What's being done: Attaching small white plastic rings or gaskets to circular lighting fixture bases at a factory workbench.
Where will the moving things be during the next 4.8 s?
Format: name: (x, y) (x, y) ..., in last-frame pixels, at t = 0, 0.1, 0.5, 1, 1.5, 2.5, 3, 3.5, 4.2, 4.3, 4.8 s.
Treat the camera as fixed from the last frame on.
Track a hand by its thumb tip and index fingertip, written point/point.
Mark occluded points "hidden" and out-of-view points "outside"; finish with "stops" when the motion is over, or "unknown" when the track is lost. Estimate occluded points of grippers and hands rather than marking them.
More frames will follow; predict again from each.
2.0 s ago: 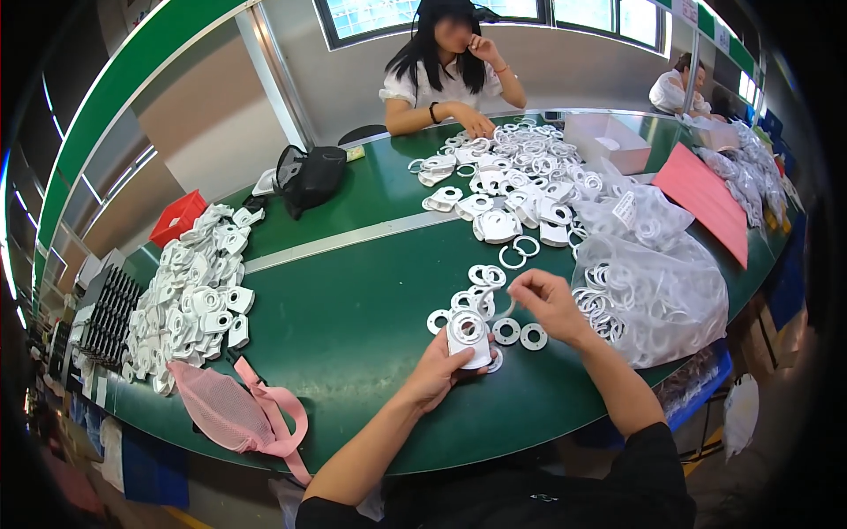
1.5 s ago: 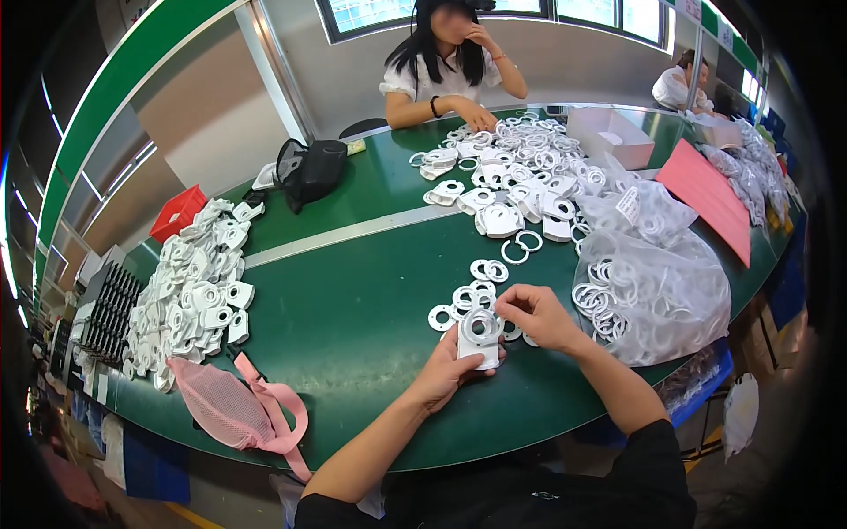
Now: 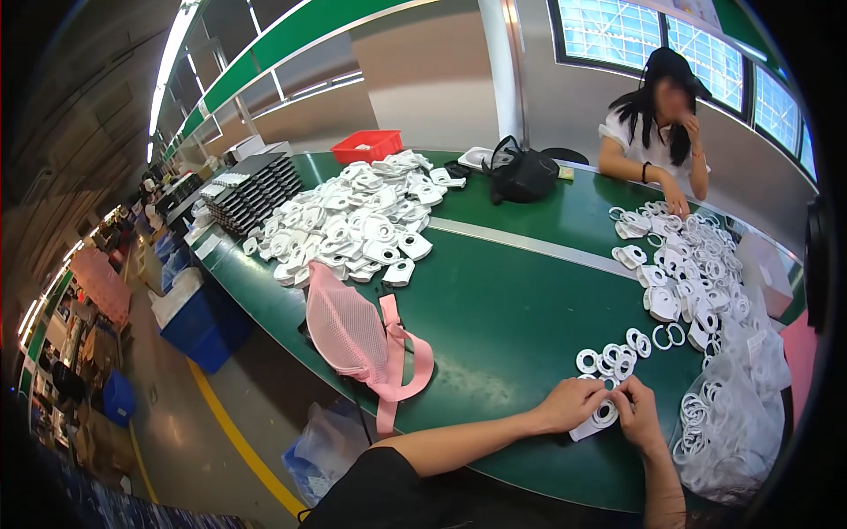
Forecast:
white plastic fixture base: (596, 418) (601, 414) (616, 403) (612, 408) (619, 387) (519, 260) hidden hidden hidden hidden hidden
thin white plastic ring: (603, 410) (609, 405) (618, 397) (613, 402) (623, 375) (517, 249) hidden hidden hidden hidden hidden
white plastic fixture base: (662, 304) (662, 304) (662, 304) (662, 304) (662, 304) (662, 304) (662, 304) (664, 299) (624, 375) (607, 380) (589, 379)
flat white plastic gasket: (645, 413) (645, 413) (645, 413) (645, 413) (645, 413) (645, 413) (645, 413) (645, 409) (644, 368) (623, 370) (599, 368)
left hand: (605, 391)/(597, 396) (608, 388)/(601, 394) (615, 388)/(618, 397) (611, 394)/(606, 400) (616, 397)/(615, 371) (504, 262)/(507, 257) (581, 278)/(580, 269) (661, 316)/(645, 286) (627, 354)/(634, 360) (606, 360)/(613, 362) (589, 363)/(594, 369)
right hand: (618, 393)/(617, 396) (624, 386)/(621, 391) (629, 383)/(621, 381) (624, 393)/(619, 393) (639, 372)/(635, 374) (653, 371)/(652, 367) (674, 371)/(691, 349) (635, 425)/(643, 397) (633, 384)/(641, 374) (616, 393)/(624, 379) (678, 408)/(685, 409)

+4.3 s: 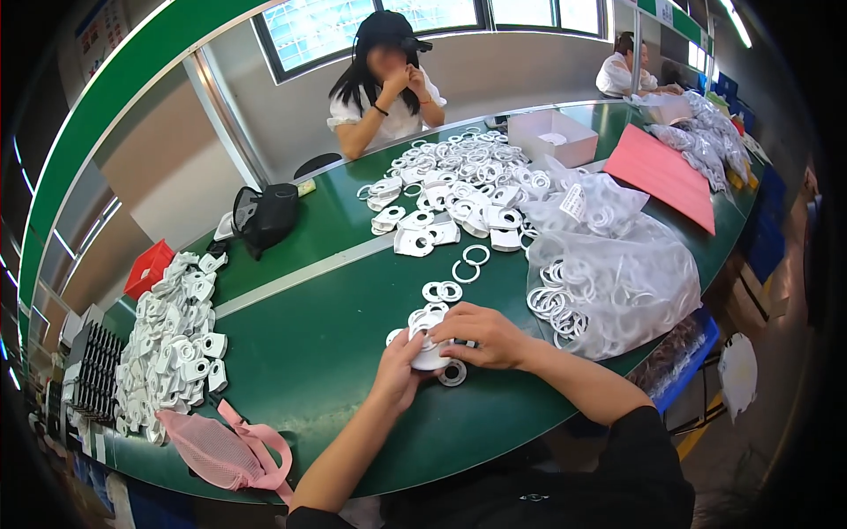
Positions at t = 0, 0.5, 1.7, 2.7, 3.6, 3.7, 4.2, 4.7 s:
white plastic fixture base: (430, 349) (417, 358) (445, 368) (452, 367) (451, 341) (452, 335) (469, 361) (450, 339)
flat white plastic gasket: (427, 337) (414, 346) (448, 356) (456, 358) (441, 326) (445, 323) (461, 359) (446, 331)
thin white plastic ring: hidden hidden (447, 354) (455, 356) (439, 324) (443, 321) (461, 358) (445, 328)
left hand: (419, 332)/(430, 327) (405, 345)/(418, 344) (447, 377)/(450, 347) (458, 373)/(455, 346) (442, 341)/(438, 330) (450, 344)/(441, 328) (451, 349)/(450, 359) (455, 355)/(436, 332)
right hand: (447, 353)/(444, 338) (535, 309)/(545, 304) (458, 347)/(442, 346) (460, 342)/(457, 339) (461, 314)/(454, 314) (464, 313)/(459, 315) (464, 338)/(466, 342) (461, 315)/(463, 323)

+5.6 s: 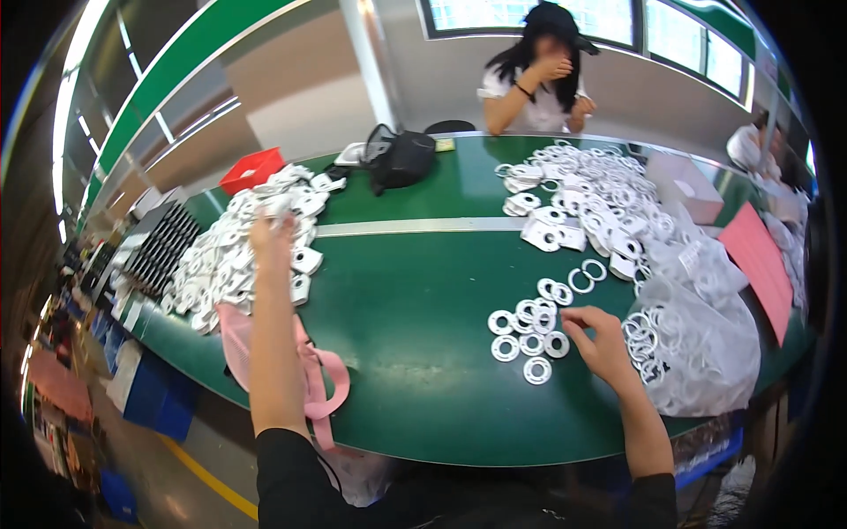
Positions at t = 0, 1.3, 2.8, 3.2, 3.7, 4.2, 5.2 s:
white plastic fixture base: (541, 234) (556, 295) (521, 343) (513, 341) (532, 367) (532, 358) (536, 346)
flat white plastic gasket: (561, 294) hidden (522, 331) (516, 328) (525, 336) (534, 344) (534, 337)
thin white plastic ring: (580, 280) (580, 280) (525, 328) (517, 327) (535, 351) (535, 341) (536, 334)
left hand: (272, 209)/(276, 211) (533, 267)/(559, 280) (519, 344)/(528, 331) (515, 339)/(521, 323) (534, 361)/(537, 348) (520, 347)/(522, 348) (534, 359)/(526, 342)
right hand: (571, 327)/(570, 315) (576, 312)/(580, 300) (543, 368)/(527, 350) (547, 364)/(522, 346) (546, 349)/(541, 338) (550, 335)/(540, 336) (550, 335)/(547, 336)

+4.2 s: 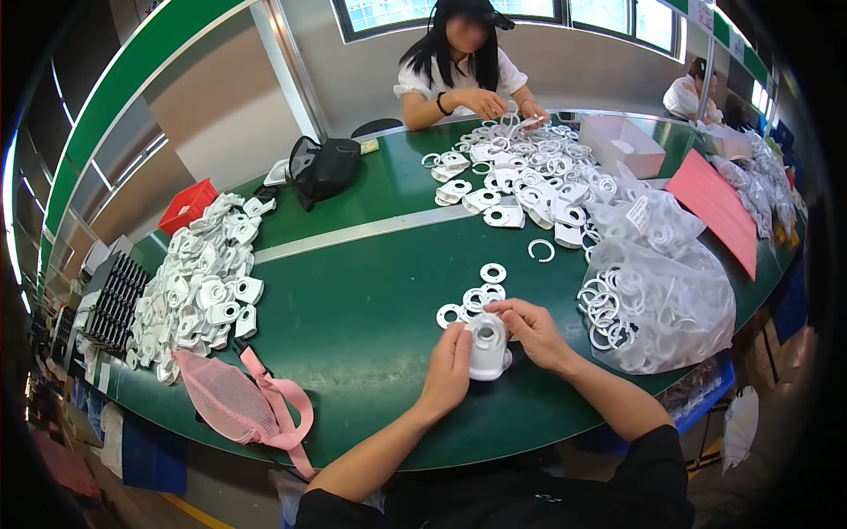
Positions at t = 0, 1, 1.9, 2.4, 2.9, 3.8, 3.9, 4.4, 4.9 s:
white plastic fixture base: (569, 235) (569, 235) (569, 235) (527, 261) (464, 329) (476, 341) (482, 342) (486, 347) (488, 361)
flat white plastic gasket: (450, 316) (450, 316) (450, 316) (449, 315) (455, 314) (474, 329) (481, 330) (486, 334) (490, 348)
thin white plastic ring: (541, 250) (541, 250) (541, 250) (541, 250) (541, 250) (511, 302) (497, 319) (487, 331) (490, 345)
left hand: (472, 338)/(475, 338) (489, 347)/(478, 331) (221, 250)/(213, 263) (454, 328)/(451, 309) (445, 312)/(435, 291) (471, 339)/(484, 316) (481, 352)/(488, 318) (487, 351)/(493, 324) (489, 351)/(491, 341)
right hand: (500, 321)/(491, 323) (499, 320)/(497, 321) (554, 265)/(563, 250) (537, 285)/(541, 271) (492, 359)/(473, 354) (523, 288)/(514, 292) (513, 300)/(506, 303) (500, 319)/(499, 316) (496, 332)/(492, 331)

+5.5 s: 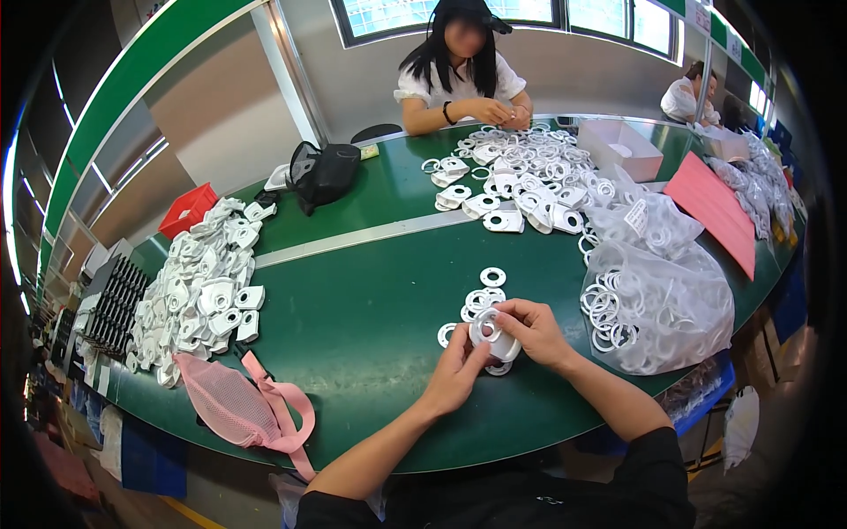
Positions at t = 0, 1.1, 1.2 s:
right hand: (499, 317)/(490, 316) (493, 333)/(501, 322) (493, 336)/(498, 321)

